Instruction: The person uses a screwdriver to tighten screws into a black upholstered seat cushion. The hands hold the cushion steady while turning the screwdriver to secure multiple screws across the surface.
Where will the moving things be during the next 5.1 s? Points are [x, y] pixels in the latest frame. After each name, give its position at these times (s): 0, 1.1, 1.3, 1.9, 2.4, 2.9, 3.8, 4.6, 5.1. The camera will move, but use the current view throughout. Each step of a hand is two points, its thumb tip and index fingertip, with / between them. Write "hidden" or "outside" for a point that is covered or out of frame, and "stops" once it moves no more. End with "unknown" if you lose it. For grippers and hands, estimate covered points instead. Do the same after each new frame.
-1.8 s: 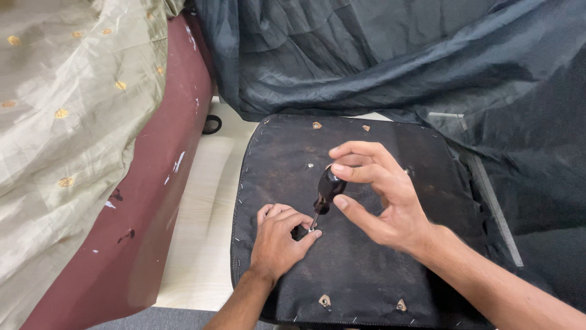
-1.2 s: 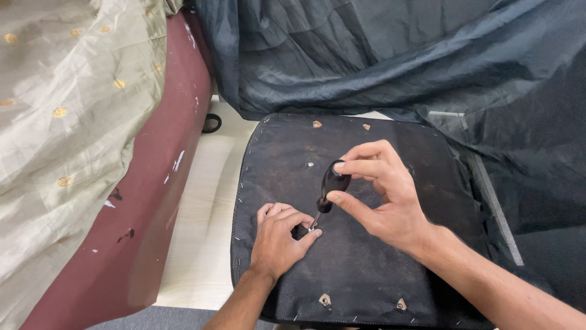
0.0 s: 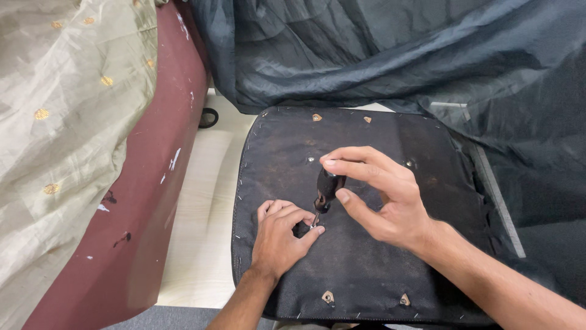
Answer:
right hand: [340, 193]/[329, 165] [341, 194]/[337, 165] [337, 194]/[334, 161] [337, 190]/[329, 167] [338, 192]/[329, 168] [325, 203]/[335, 168] [338, 193]/[330, 160] [338, 192]/[333, 172] [342, 195]/[342, 174]

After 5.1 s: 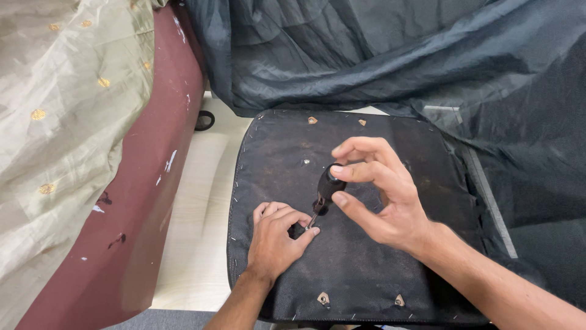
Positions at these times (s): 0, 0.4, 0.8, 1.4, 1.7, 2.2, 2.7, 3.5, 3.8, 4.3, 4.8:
black-handled screwdriver: [326, 191] [326, 193] [322, 192] [324, 192] [325, 190] [324, 191] [327, 193] [325, 196] [322, 197] [322, 198] [347, 196]
right hand: [337, 197]/[337, 176] [327, 201]/[331, 177] [336, 195]/[326, 171] [338, 198]/[328, 169] [340, 189]/[328, 163] [332, 195]/[330, 177] [327, 200]/[328, 179] [333, 204]/[325, 180] [328, 205]/[322, 178] [328, 208]/[322, 175] [346, 199]/[364, 168]

